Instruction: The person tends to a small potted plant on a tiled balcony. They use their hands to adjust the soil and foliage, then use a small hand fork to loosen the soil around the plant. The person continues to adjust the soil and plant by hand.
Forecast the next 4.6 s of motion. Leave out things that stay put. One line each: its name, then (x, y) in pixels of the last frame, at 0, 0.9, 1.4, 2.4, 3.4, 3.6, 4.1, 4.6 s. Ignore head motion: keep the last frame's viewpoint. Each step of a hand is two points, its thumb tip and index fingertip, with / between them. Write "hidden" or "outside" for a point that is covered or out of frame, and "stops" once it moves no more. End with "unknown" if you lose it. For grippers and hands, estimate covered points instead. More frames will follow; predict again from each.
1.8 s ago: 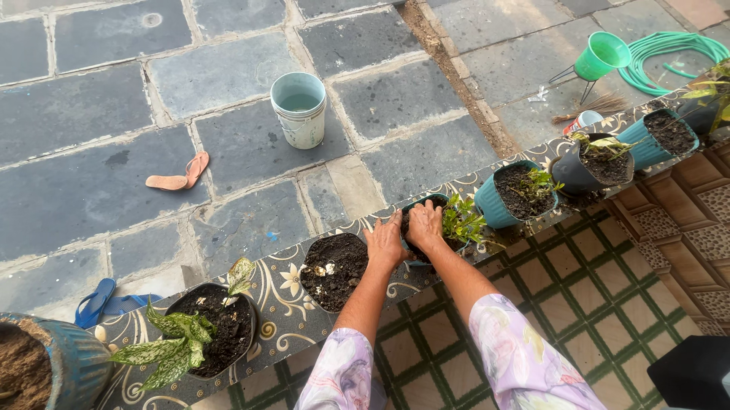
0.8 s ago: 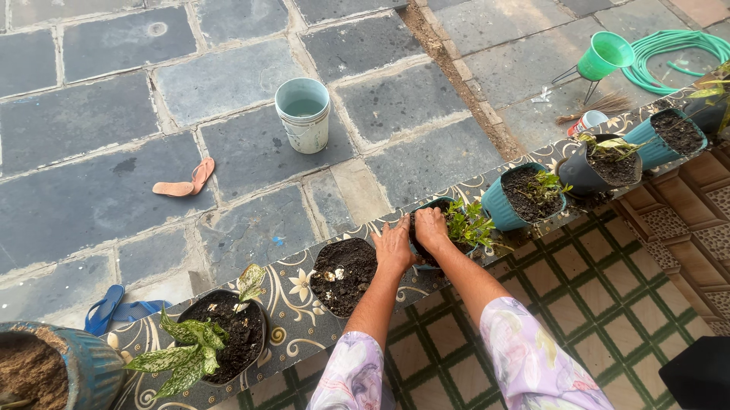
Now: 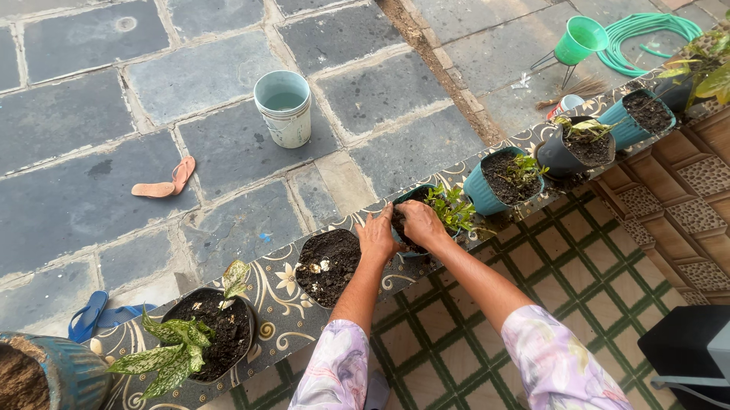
left hand: (405, 253)/(388, 202) (406, 254)/(387, 203) (403, 253)/(388, 204) (389, 232)/(382, 208) (401, 238)/(395, 219) (411, 241)/(404, 224) (415, 243)/(405, 222) (417, 237)/(413, 216)
right hand: (410, 218)/(397, 206) (420, 230)/(411, 218) (409, 234)/(398, 215) (464, 224)/(464, 215) (450, 229)/(454, 219) (449, 230)/(449, 218) (442, 230)/(442, 219) (446, 224)/(445, 217)

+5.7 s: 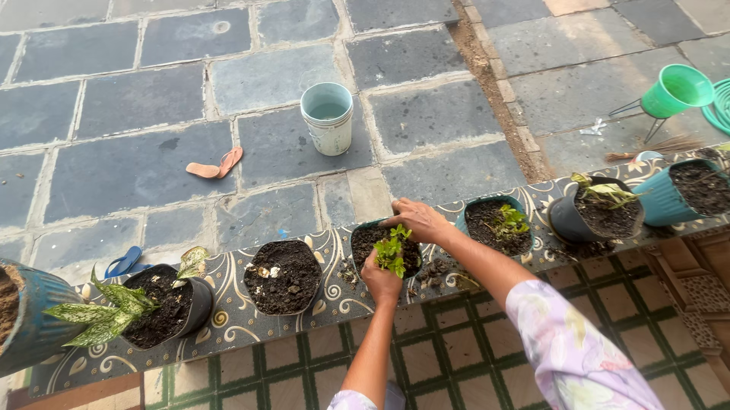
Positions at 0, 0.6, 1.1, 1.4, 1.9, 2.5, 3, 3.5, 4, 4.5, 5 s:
left hand: (398, 249)/(388, 244) (398, 248)/(388, 243) (399, 247)/(390, 243) (398, 245)/(389, 242) (397, 246)/(389, 242) (397, 245)/(389, 243) (401, 264)/(388, 241) (383, 277)/(383, 274) (367, 251)/(376, 243) (359, 249)/(364, 235) (364, 255)/(373, 241)
right hand: (403, 229)/(382, 224) (402, 225)/(388, 227) (425, 229)/(401, 221) (421, 236)/(406, 228) (398, 231)/(395, 226) (418, 231)/(409, 227) (435, 271)/(424, 254) (435, 271)/(419, 260) (435, 240)/(417, 235) (425, 241)/(408, 225) (430, 244)/(412, 232)

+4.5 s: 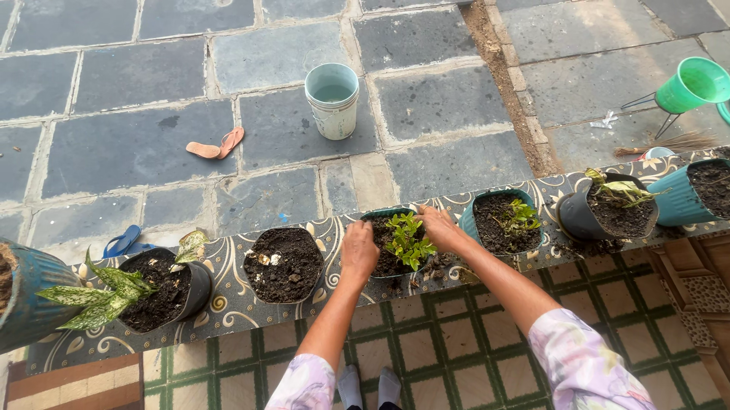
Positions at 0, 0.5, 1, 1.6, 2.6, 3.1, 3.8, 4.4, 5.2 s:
left hand: (362, 241)/(368, 227) (367, 247)/(377, 233) (369, 273)/(376, 254) (366, 277)/(376, 257) (376, 271)/(380, 264) (369, 248)/(376, 236) (370, 246)/(374, 234) (374, 260)/(376, 253) (361, 277)/(360, 270)
right hand: (430, 235)/(414, 217) (435, 238)/(417, 225) (429, 277)/(419, 268) (404, 285)/(391, 257) (440, 266)/(423, 253) (426, 227)/(408, 213) (402, 228)/(388, 222) (424, 253)/(413, 233) (421, 279)/(421, 264)

